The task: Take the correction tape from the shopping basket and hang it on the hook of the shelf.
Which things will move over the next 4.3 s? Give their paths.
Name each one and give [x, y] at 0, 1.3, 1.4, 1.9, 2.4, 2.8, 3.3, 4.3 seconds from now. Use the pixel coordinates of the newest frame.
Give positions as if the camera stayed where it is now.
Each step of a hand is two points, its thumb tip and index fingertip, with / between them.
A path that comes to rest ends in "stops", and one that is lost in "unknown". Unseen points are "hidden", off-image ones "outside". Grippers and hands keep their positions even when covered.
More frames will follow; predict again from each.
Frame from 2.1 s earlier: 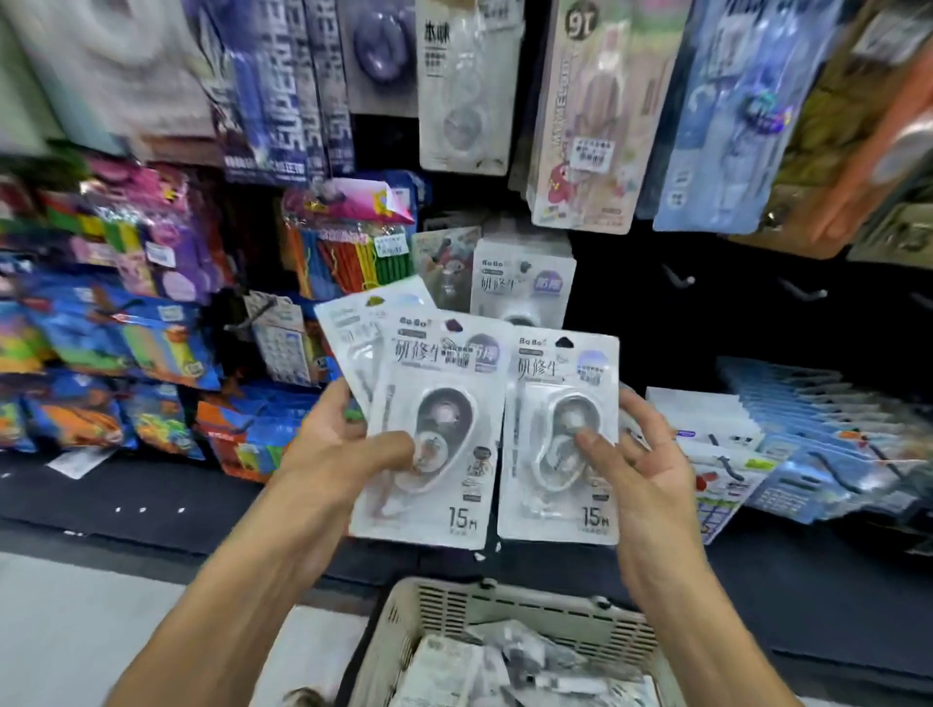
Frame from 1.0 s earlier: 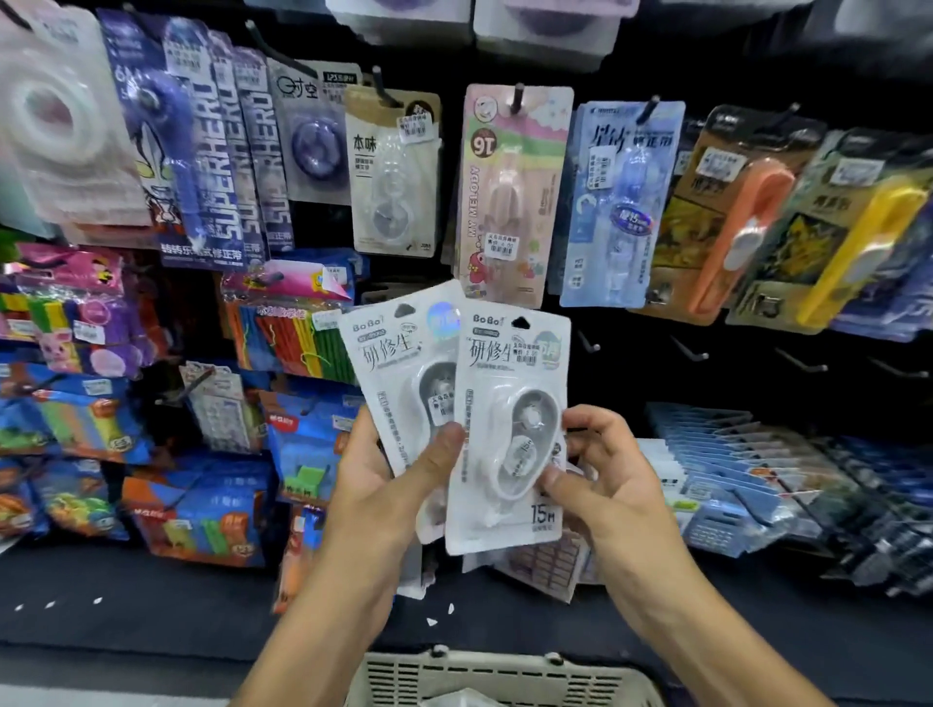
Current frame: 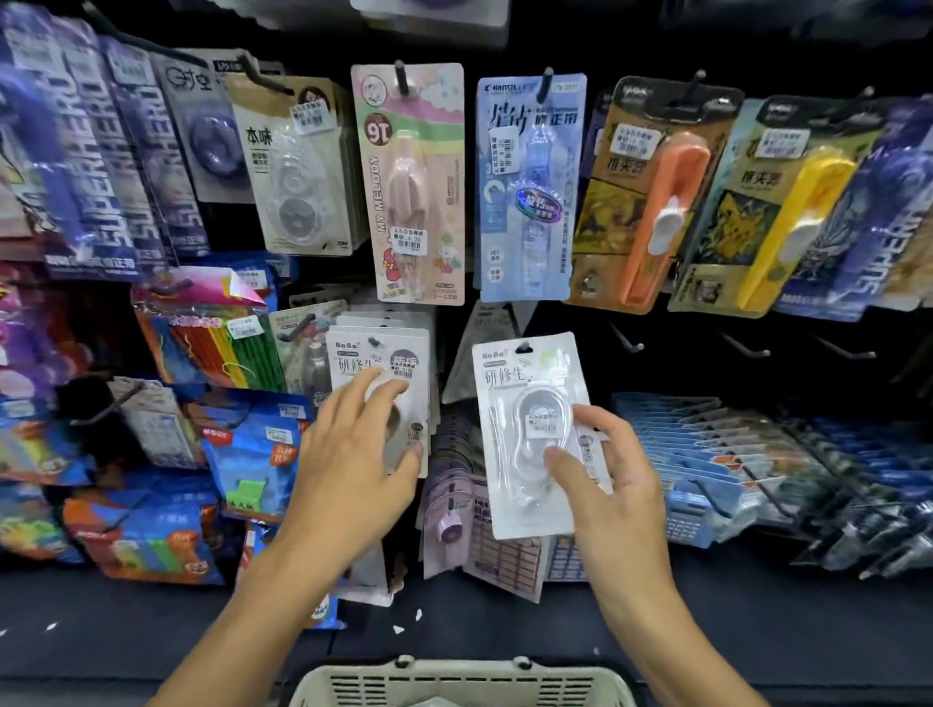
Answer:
white correction tape pack: [536, 434] [514, 353] stops
white correction tape pack: hidden hidden hidden outside [529, 537] [510, 482] [526, 564] [490, 597]
white correction tape pack: hidden hidden hidden [439, 631] [451, 552] [418, 453] [416, 445] [423, 402]
white correction tape pack: hidden hidden hidden hidden [468, 602] [454, 441] [493, 411] [470, 467]
left hand: [420, 439]/[405, 377] outside outside [432, 676]/[423, 641] [451, 644]/[466, 565] [450, 537]/[438, 477] [450, 528]/[442, 479] [408, 497]/[394, 439]
right hand: [549, 447]/[570, 409] outside outside [528, 684]/[502, 644] [561, 522]/[578, 485] [560, 457]/[559, 457] [545, 525]/[547, 465] [535, 586]/[524, 544]

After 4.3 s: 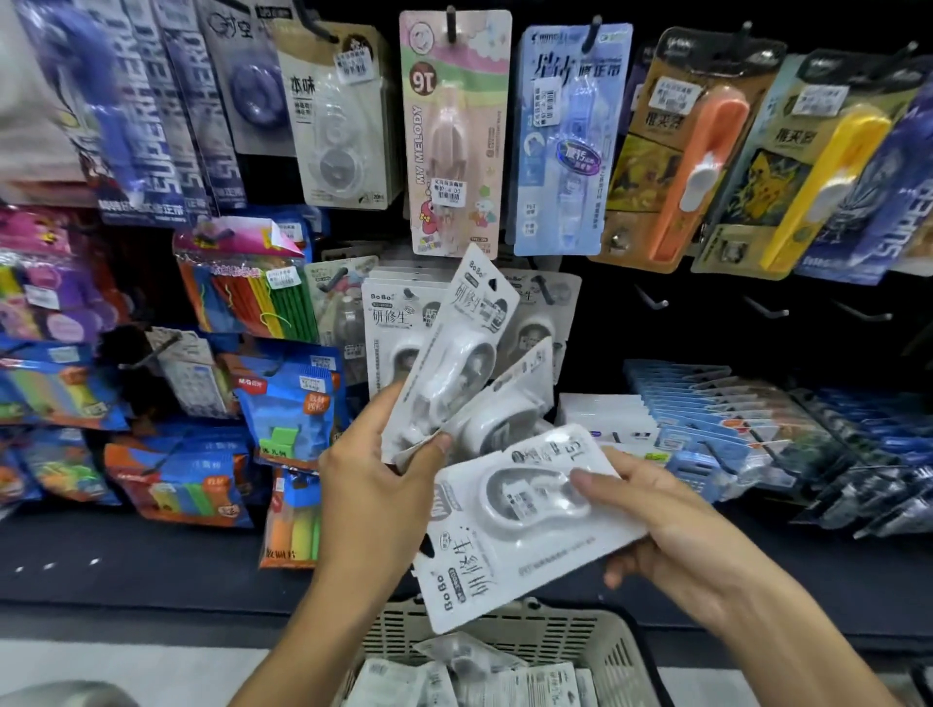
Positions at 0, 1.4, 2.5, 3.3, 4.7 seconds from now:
white correction tape pack: [522, 522] [494, 455] hidden hidden hidden
white correction tape pack: [449, 357] [411, 338] [536, 384] [543, 335] [543, 335]
white correction tape pack: [503, 408] [542, 330] hidden hidden hidden
left hand: [445, 434]/[434, 380] [381, 401]/[380, 367] [504, 423]/[492, 380] [331, 672]/[334, 625] [460, 542]/[457, 516]
right hand: [565, 510]/[552, 479] [549, 478]/[550, 439] [559, 427]/[556, 412] outside [475, 477]/[476, 467]

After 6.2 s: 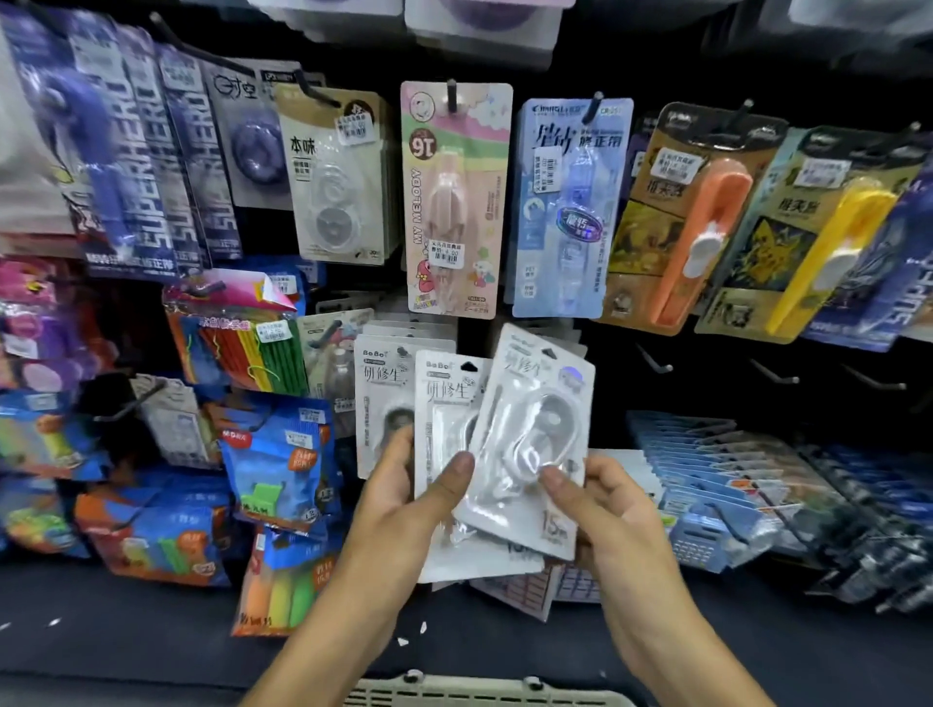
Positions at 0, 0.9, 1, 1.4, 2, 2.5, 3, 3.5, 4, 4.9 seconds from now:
white correction tape pack: [528, 440] [549, 357] [549, 357] [549, 357] hidden hidden hidden hidden hidden hidden
white correction tape pack: [452, 466] [509, 461] [529, 459] [542, 462] [536, 399] stops
white correction tape pack: hidden hidden hidden hidden hidden hidden hidden outside [514, 683] [595, 548]
white correction tape pack: hidden hidden hidden hidden hidden hidden hidden hidden outside [454, 608]
white correction tape pack: hidden hidden hidden hidden hidden hidden hidden hidden [408, 603] [422, 468]
left hand: [477, 460]/[457, 413] [473, 461]/[465, 414] [445, 446]/[423, 388] [439, 467]/[416, 392] [415, 576]/[401, 509] outside outside/[380, 657] outside/[353, 668] [396, 673]/[424, 618] [429, 538]/[425, 477]
right hand: [542, 479]/[544, 457] [524, 502]/[524, 473] [562, 490]/[557, 472] [579, 496]/[574, 474] [530, 645]/[531, 609] outside outside outside [497, 563]/[477, 561] [606, 463]/[599, 467]

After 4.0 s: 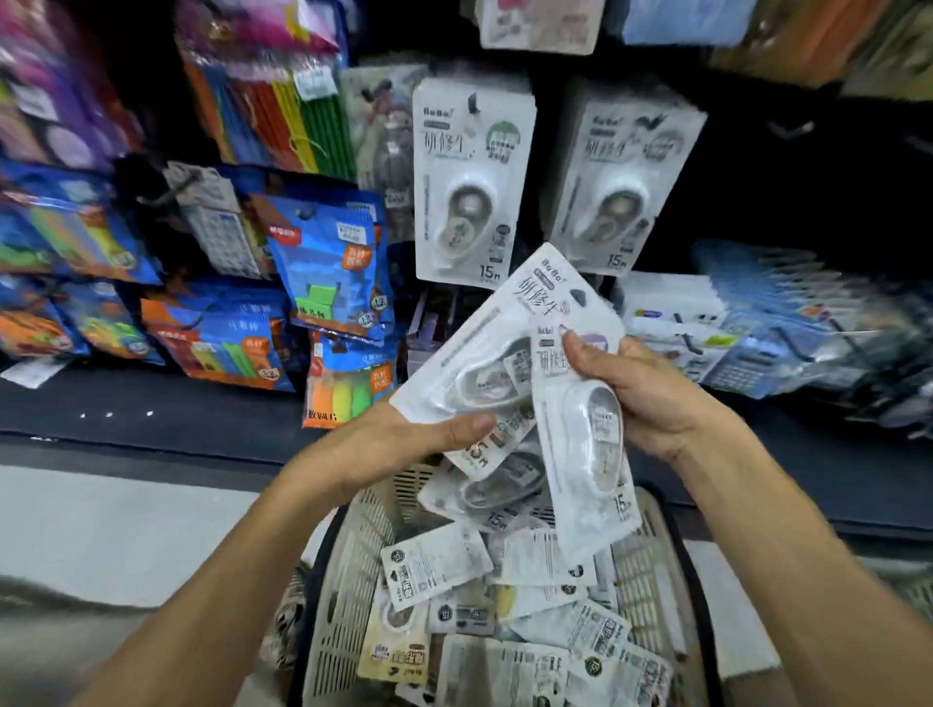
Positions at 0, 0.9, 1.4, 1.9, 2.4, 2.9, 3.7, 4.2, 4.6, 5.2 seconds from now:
white correction tape pack: [586, 440] [676, 334] [649, 237] [658, 131] hidden hidden hidden hidden hidden hidden
white correction tape pack: [493, 478] [530, 376] [511, 322] [586, 275] [652, 243] [655, 196] [652, 123] hidden hidden hidden
white correction tape pack: [488, 364] [477, 253] [428, 198] [438, 187] [445, 191] [496, 217] [616, 269] [638, 258] [603, 208] [591, 214]
left hand: [485, 412]/[498, 386] [509, 307]/[510, 236] [467, 248]/[448, 188] [471, 240]/[452, 204] [483, 243]/[463, 215] [532, 263]/[516, 232] [509, 263]/[516, 179] [503, 276]/[510, 190] [506, 280]/[515, 195] [504, 345]/[512, 280]
right hand: [571, 344]/[550, 342] [701, 250]/[691, 254] [669, 127]/[674, 156] [600, 267]/[593, 235] [686, 210]/[675, 191] [662, 220]/[706, 207] [660, 267]/[672, 211] [684, 252]/[701, 220] [648, 211]/[649, 172] [601, 397]/[596, 381]

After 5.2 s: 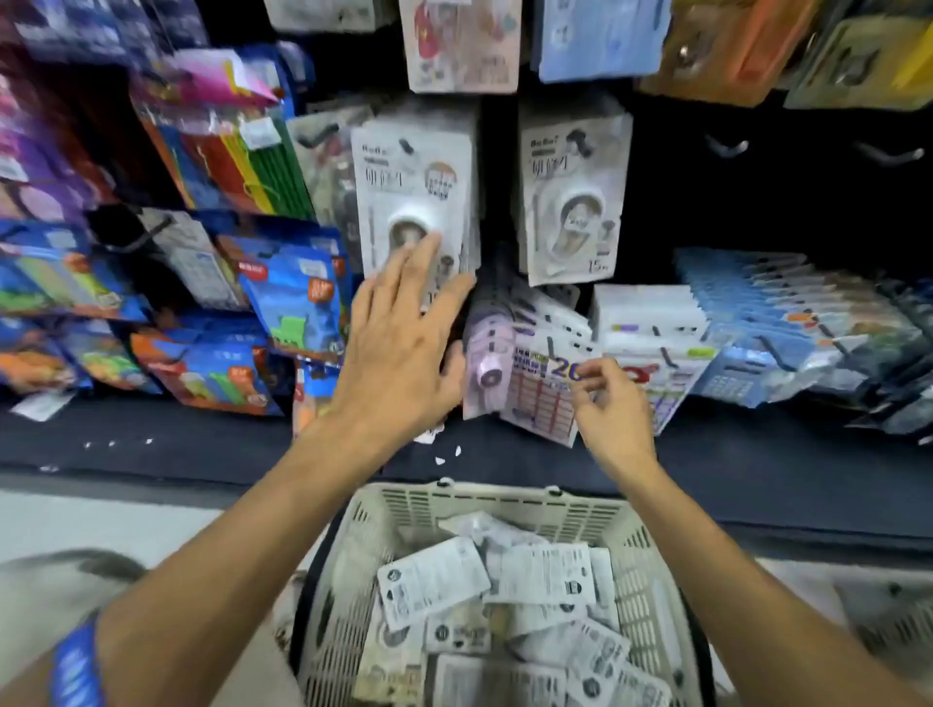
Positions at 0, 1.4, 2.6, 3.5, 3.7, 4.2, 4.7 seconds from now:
yellow correction tape packs: hidden hidden [495, 448] [391, 487] [401, 477] [377, 482] [390, 446]
white correction tape pack: hidden hidden hidden [435, 577] [412, 554] [388, 544] [386, 510]
left hand: [460, 361]/[466, 295] [482, 634]/[522, 521] [485, 517]/[466, 436] [391, 519]/[380, 487] [429, 513]/[433, 515] [423, 537]/[413, 508] [419, 505]/[386, 458]
right hand: [577, 406]/[572, 390] [531, 545]/[521, 553] [505, 453]/[486, 434] [454, 542]/[452, 536] [423, 503]/[440, 495] [569, 623]/[533, 572] [514, 529]/[516, 525]

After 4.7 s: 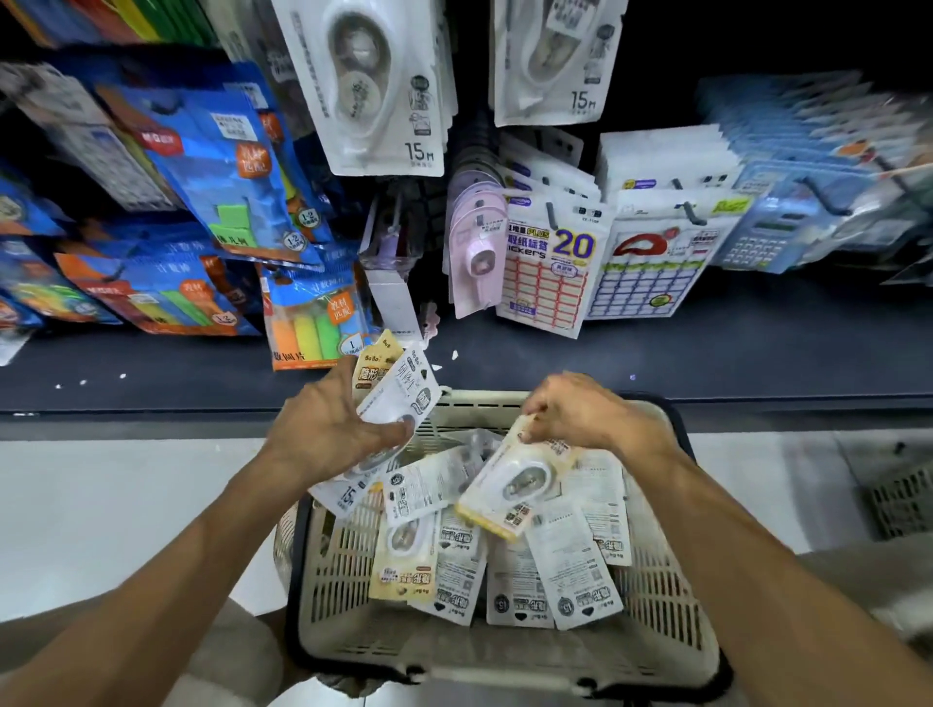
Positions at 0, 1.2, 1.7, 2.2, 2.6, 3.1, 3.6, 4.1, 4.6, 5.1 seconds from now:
yellow correction tape packs: [375, 361] hidden [438, 270] [364, 103] [354, 72] [329, 41] outside outside hidden hidden
white correction tape pack: [379, 430] [607, 477] [570, 398] [475, 321] [472, 309] [489, 278] [682, 152] [664, 108] [473, 155] [486, 122]
yellow correction tape pack: [518, 478] [662, 318] [683, 101] outside outside outside outside outside outside outside
left hand: [415, 421]/[373, 376] [554, 381]/[591, 373] [535, 260]/[550, 266] [468, 204]/[428, 171] [461, 186]/[421, 160] [469, 137]/[426, 110] [672, 22]/[569, 55] [608, 46]/[548, 36] [466, 117]/[419, 67] [483, 100]/[436, 35]
right hand: [521, 436]/[522, 432] [567, 110]/[606, 51] [590, 188]/[592, 164] [636, 24]/outside outside [572, 110]/[575, 112] [730, 51]/[675, 84] outside/[680, 71] [580, 78]/[592, 65] [672, 25]/[651, 28]

